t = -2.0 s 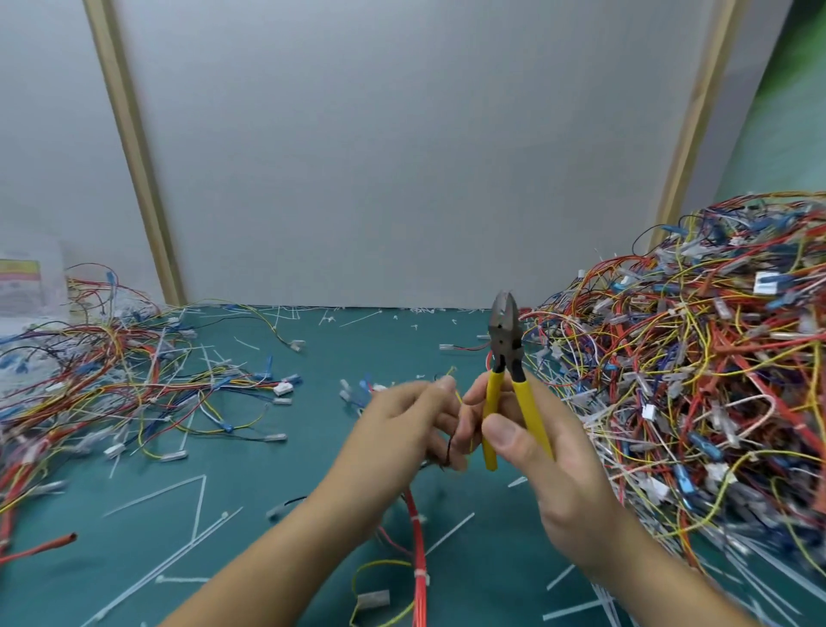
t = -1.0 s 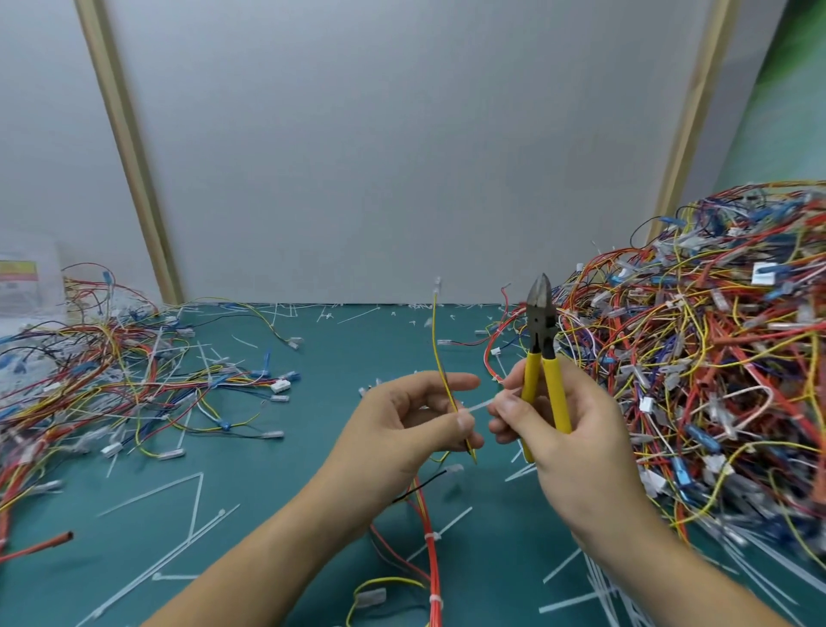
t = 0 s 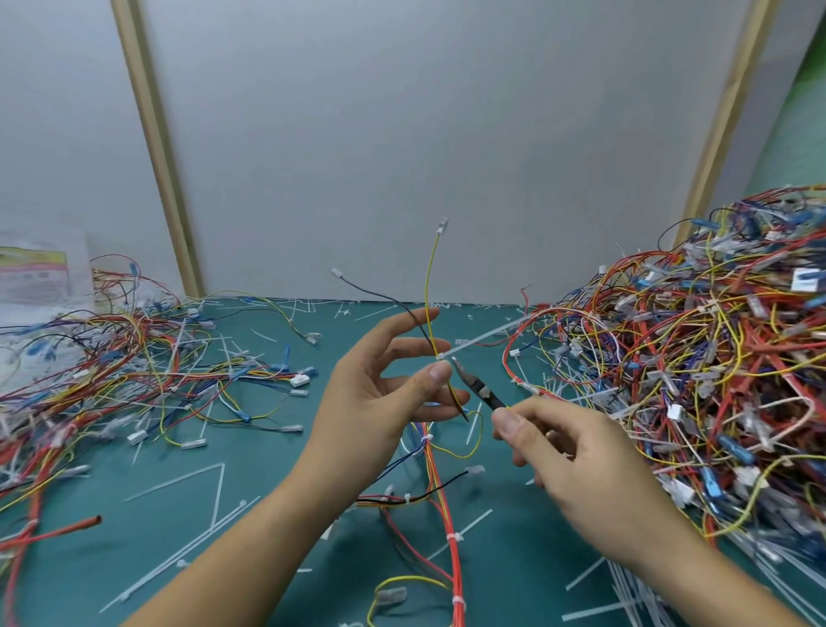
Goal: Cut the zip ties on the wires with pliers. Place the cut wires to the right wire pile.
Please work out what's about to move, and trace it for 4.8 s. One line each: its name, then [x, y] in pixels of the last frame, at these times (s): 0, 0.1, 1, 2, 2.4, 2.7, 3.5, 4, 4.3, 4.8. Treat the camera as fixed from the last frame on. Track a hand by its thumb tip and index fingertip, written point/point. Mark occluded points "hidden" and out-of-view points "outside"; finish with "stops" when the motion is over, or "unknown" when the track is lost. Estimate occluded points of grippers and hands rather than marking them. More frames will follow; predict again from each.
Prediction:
yellow-handled cutting pliers: [490, 399] [491, 400] [531, 412] [480, 482] [502, 519] stops
red wire harness with blue connectors: [439, 491] [439, 492] [441, 488] [476, 265] outside [497, 181] [556, 144] [518, 188] [462, 227] [590, 156]
left hand: [445, 369]/[438, 316] [447, 370]/[439, 316] [418, 363]/[373, 406] [463, 121]/[415, 152] outside outside [680, 124]/[622, 29] [666, 144]/[583, 71] [521, 248]/[478, 210] [490, 221]/[460, 196]
right hand: [508, 413]/[493, 435] [506, 416]/[492, 436] [518, 396]/[517, 436] [459, 445]/[485, 442] [446, 458]/[393, 508] [558, 265]/[509, 306] outside outside/[703, 4] [649, 140]/[550, 240] [645, 105]/[632, 143]

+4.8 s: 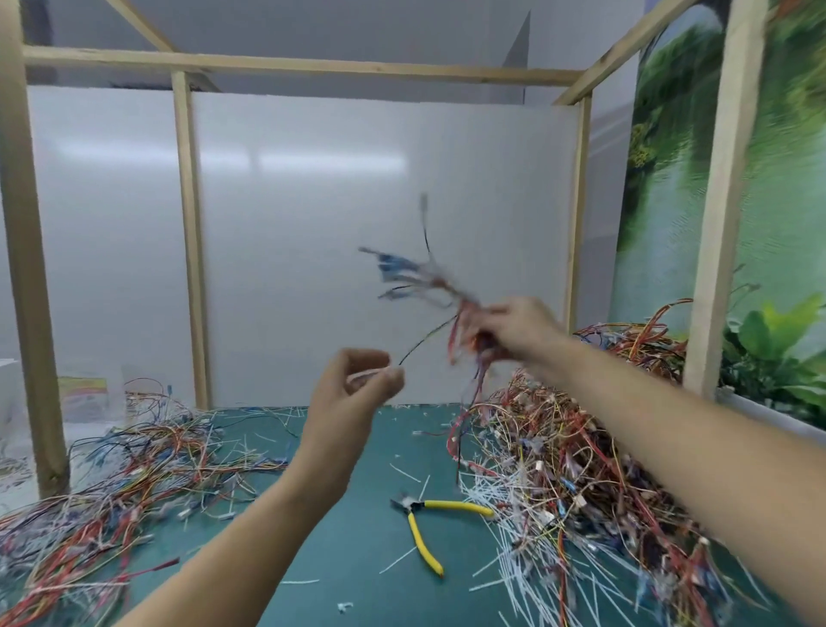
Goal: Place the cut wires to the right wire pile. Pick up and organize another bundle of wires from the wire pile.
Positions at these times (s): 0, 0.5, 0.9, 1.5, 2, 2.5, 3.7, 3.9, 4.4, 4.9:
red wire harness with blue connectors: [467, 323] [575, 320] stops
multicolored wire harness with white plug: hidden hidden hidden hidden hidden [287, 521] [363, 475] [356, 485] [408, 321] [457, 335]
loose tangle of multicolored wires: [136, 485] [136, 485] [136, 485] [132, 513] [152, 518] [196, 548] [244, 545] [252, 546] [246, 519] [169, 501]
left hand: [400, 377]/[393, 365] [375, 452]/[378, 457] [277, 496]/[275, 486] [209, 443]/[214, 443] [307, 518]/[321, 504] [197, 469]/[199, 475] [307, 529]/[315, 487] [320, 528]/[325, 479] [324, 565]/[343, 518] [193, 510]/[203, 498]
right hand: [466, 321]/[467, 332] [527, 346]/[542, 344] [329, 513]/[329, 522] [307, 509]/[306, 525] [306, 501]/[304, 498] [328, 481]/[325, 488] [420, 439]/[416, 418] [373, 505]/[336, 482] [427, 307]/[428, 317] [455, 290]/[454, 307]

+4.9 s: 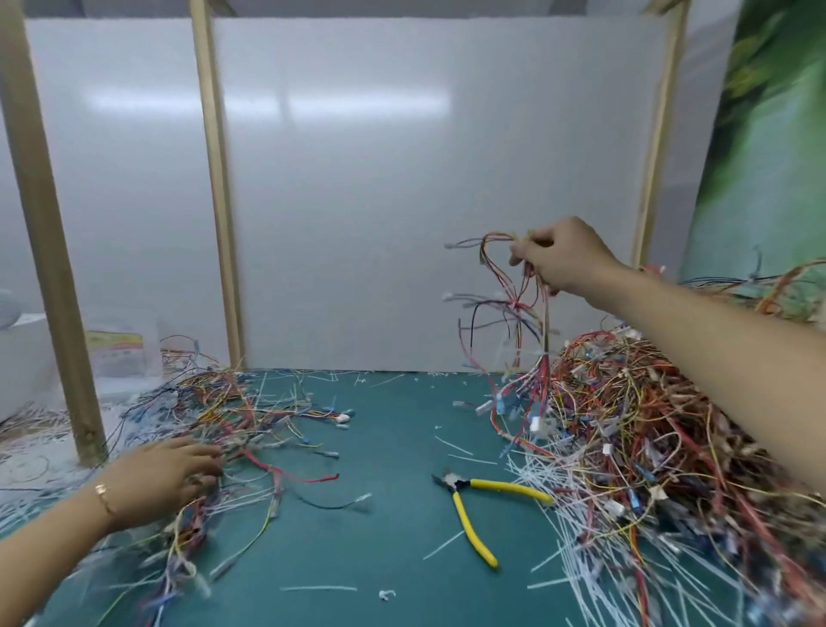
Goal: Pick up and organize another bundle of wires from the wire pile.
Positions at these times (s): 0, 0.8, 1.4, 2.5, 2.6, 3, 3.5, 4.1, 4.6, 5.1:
multicolored wire harness with white plug: [519, 295] [439, 359] [450, 438] [441, 449] [440, 448] [441, 448] [448, 452] [450, 455] stops
left hand: [224, 475]/[235, 462] [437, 387]/[429, 384] [449, 434]/[445, 417] [442, 452]/[443, 437] [442, 453]/[443, 436] [441, 462]/[442, 438] [450, 464]/[452, 434] [452, 478]/[455, 442] stops
right hand: [516, 241]/[514, 262] [455, 309]/[444, 317] [484, 444]/[474, 443] [465, 467]/[467, 461] [465, 472]/[470, 467] [473, 463]/[475, 457] [460, 472]/[460, 481] [461, 479]/[474, 493] [464, 488]/[482, 497] [466, 486]/[488, 497]

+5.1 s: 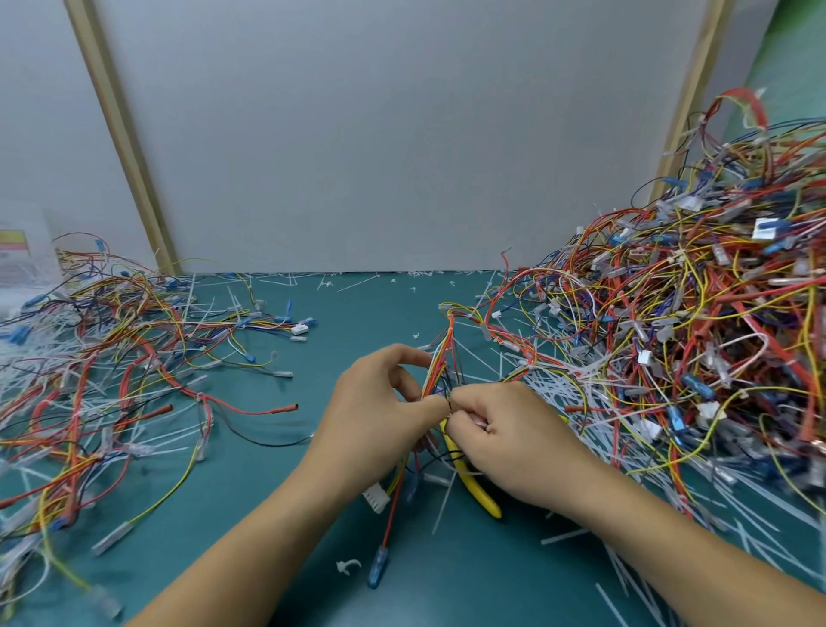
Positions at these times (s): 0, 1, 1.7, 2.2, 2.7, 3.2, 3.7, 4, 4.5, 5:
multicolored wire harness with white plug: [435, 381] [431, 380] [422, 417] [417, 420] [418, 424] [417, 426] [403, 419] [403, 420] [405, 420] [410, 423]
left hand: [438, 405]/[439, 364] [420, 401]/[441, 356] [450, 363]/[447, 404] [441, 383]/[441, 405] [435, 402]/[434, 414] [418, 387]/[423, 397] [398, 352]/[403, 361] [399, 355]/[405, 365] [405, 354]/[411, 365] [450, 385]/[424, 381]
right hand: [455, 415]/[486, 426] [524, 336]/[502, 339] [454, 389]/[460, 408] [459, 391]/[477, 419] [448, 400]/[480, 427] [450, 387]/[481, 416] [446, 418]/[453, 435] [443, 429]/[449, 441] [441, 406]/[439, 416] [440, 432]/[442, 437]

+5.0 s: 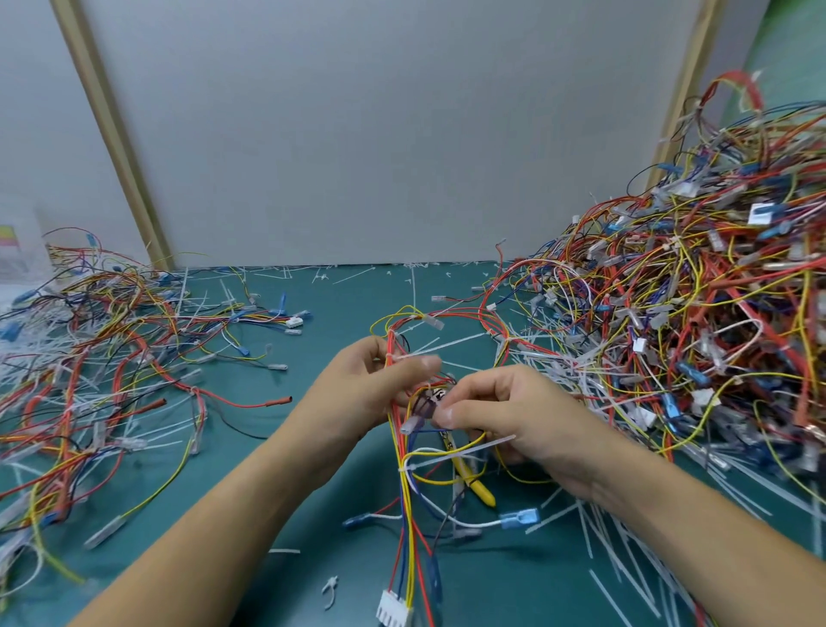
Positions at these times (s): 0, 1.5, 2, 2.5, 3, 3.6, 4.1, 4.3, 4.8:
multicolored wire harness with white plug: [404, 414] [426, 391] [442, 402] [436, 410] [434, 416] [436, 420] [422, 429] [425, 426] [405, 419]
left hand: [444, 375]/[418, 372] [405, 335]/[406, 349] [440, 374]/[441, 366] [429, 386]/[431, 375] [431, 394]/[425, 392] [432, 332]/[439, 346] [434, 345]/[429, 367] [429, 349]/[429, 373] [403, 329]/[410, 347]
right hand: [433, 422]/[436, 426] [493, 339]/[498, 385] [482, 332]/[471, 359] [482, 338]/[476, 371] [467, 333]/[471, 348] [465, 331]/[447, 348] [446, 356]/[450, 390] [455, 357]/[455, 392] [503, 324]/[495, 371]

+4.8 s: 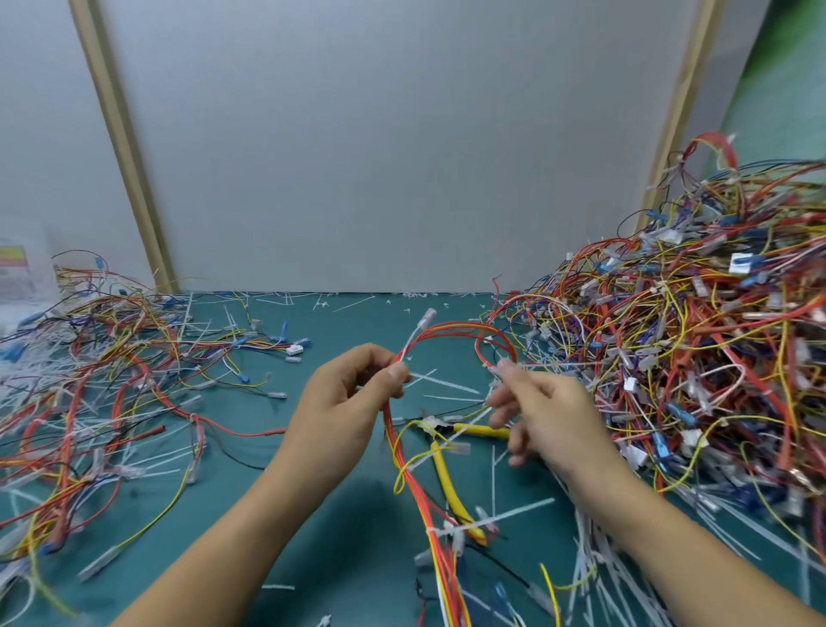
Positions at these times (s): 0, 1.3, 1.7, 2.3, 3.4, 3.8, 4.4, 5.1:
multicolored wire harness with white plug: [403, 452] [401, 467] [401, 467] [401, 464] [397, 413] [471, 348] [456, 341] [420, 353]
left hand: [403, 365]/[410, 382] [439, 383]/[436, 404] [450, 391]/[443, 392] [437, 392]/[426, 382] [423, 288]/[479, 288] [438, 137]/[420, 167] [441, 279]/[464, 305] [383, 281]/[407, 291]
right hand: [499, 361]/[491, 406] [463, 373]/[453, 394] [460, 369]/[464, 395] [453, 373]/[458, 410] [472, 347]/[439, 391] [489, 236]/[472, 251] [599, 144]/[489, 239] [600, 249]/[559, 274]

